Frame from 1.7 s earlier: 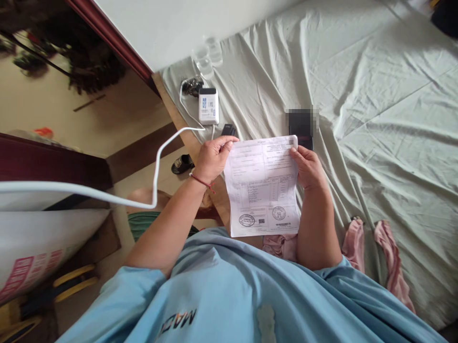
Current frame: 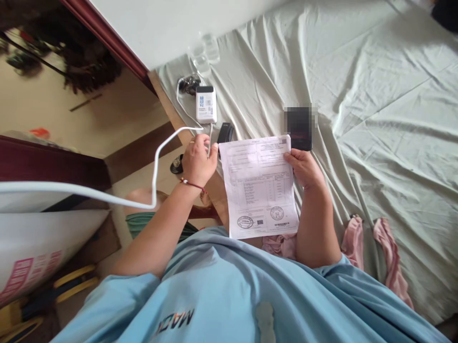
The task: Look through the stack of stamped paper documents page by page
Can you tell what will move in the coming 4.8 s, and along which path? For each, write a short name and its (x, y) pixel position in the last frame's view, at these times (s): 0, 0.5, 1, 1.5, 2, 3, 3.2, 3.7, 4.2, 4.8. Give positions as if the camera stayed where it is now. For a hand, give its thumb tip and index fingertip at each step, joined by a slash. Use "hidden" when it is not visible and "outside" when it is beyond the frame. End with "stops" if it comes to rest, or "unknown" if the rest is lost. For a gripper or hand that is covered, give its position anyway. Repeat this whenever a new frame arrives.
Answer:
black stapler: (225, 134) (227, 129) (236, 128) (238, 130) (238, 129) (237, 123) stops
left hand: (216, 144)/(214, 140) (231, 135)/(224, 133) (240, 127)/(232, 123) (241, 130)/(234, 128) (242, 129)/(233, 126) (231, 156)/(224, 156) (227, 154)/(226, 155) (222, 147)/(225, 142) (227, 151)/(239, 140) (214, 156)/(228, 160)

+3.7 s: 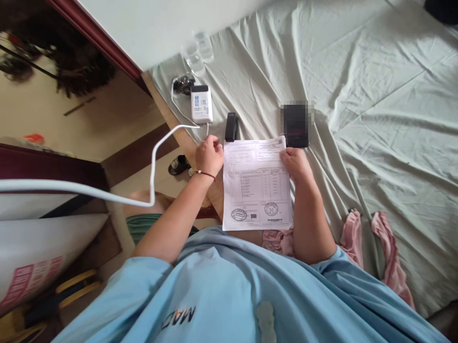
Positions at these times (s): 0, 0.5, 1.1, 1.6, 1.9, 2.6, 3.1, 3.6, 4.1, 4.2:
stack of stamped paper documents: (256, 184) (257, 183) (255, 179) (249, 173) (248, 171) (251, 175) (253, 180) stops
left hand: (218, 146)/(221, 141) (224, 150)/(235, 139) (211, 156)/(225, 159) (227, 175)/(218, 190) (226, 175)/(219, 190) (225, 176)/(225, 184) stops
right hand: (279, 153)/(278, 158) (280, 153)/(280, 159) (283, 146)/(276, 148) (283, 140)/(283, 146) (283, 140)/(282, 145) (284, 140)/(281, 143) (285, 141)/(287, 146) (288, 139)/(289, 144) (287, 140)/(291, 138) (285, 141)/(286, 140)

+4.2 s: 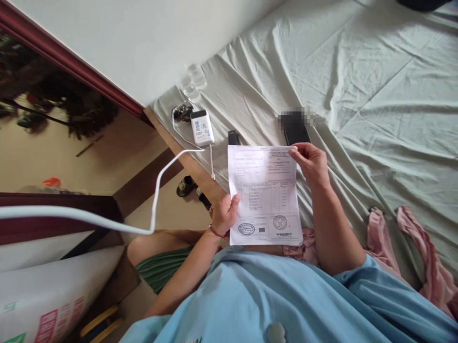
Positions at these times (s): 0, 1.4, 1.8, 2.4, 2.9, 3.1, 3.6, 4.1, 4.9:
left hand: (238, 195)/(239, 201) (236, 192)/(241, 190) unknown
right hand: (289, 150)/(290, 149) (300, 157)/(302, 158) (314, 232)/(311, 238) (312, 233)/(305, 235) (293, 150)/(292, 152) (286, 154)/(289, 158) (299, 186)/(299, 181) (314, 218)/(299, 218) (288, 155)/(289, 157)

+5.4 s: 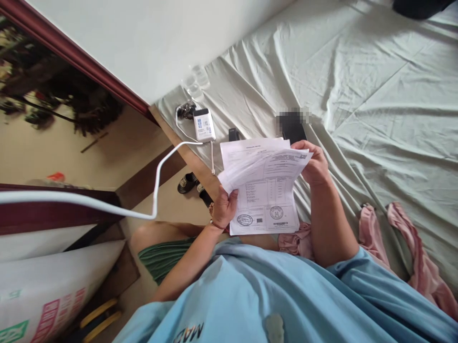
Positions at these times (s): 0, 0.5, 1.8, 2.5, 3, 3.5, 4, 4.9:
stack of stamped paper documents: (263, 186) (259, 186) (264, 192) (268, 202) (262, 199) (264, 194) (265, 194) (266, 189)
left hand: (237, 192)/(234, 180) (235, 190)/(227, 176) (240, 195)/(241, 187) (242, 175)/(246, 177) unknown
right hand: (287, 155)/(289, 153) (311, 197)/(306, 197) (283, 157)/(276, 157) (275, 161)/(276, 167) (269, 161)/(273, 165) (278, 159)/(282, 165) (279, 159)/(283, 164) (282, 154)/(278, 155)

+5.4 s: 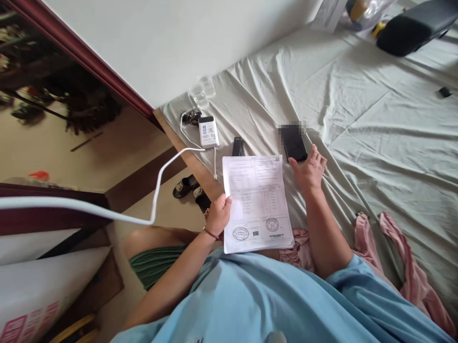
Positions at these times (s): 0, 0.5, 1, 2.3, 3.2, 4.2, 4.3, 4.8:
black smartphone: (293, 143) (291, 140) (291, 138) (302, 160) stops
right hand: (292, 159)/(310, 147) (282, 153)/(301, 146) (282, 147)/(301, 137) (293, 174)/(290, 163) (315, 166)/(311, 164) (300, 170)/(298, 166) stops

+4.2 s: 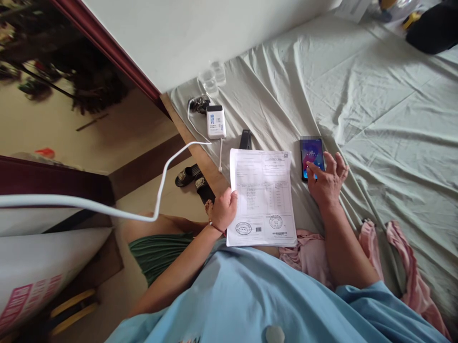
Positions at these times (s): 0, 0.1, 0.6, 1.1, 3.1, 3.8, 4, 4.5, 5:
stack of stamped paper documents: (262, 197) (262, 197) (262, 198) (262, 197) (269, 197) (270, 203) (269, 203) (269, 203) (279, 189)
left hand: (234, 192)/(231, 200) (234, 192)/(231, 200) (234, 192)/(232, 200) (234, 192)/(232, 200) (240, 193)/(241, 192) (240, 194)/(239, 189) stops
right hand: (309, 169)/(307, 165) (309, 169)/(307, 165) (309, 169)/(307, 166) (346, 157)/(337, 157) unknown

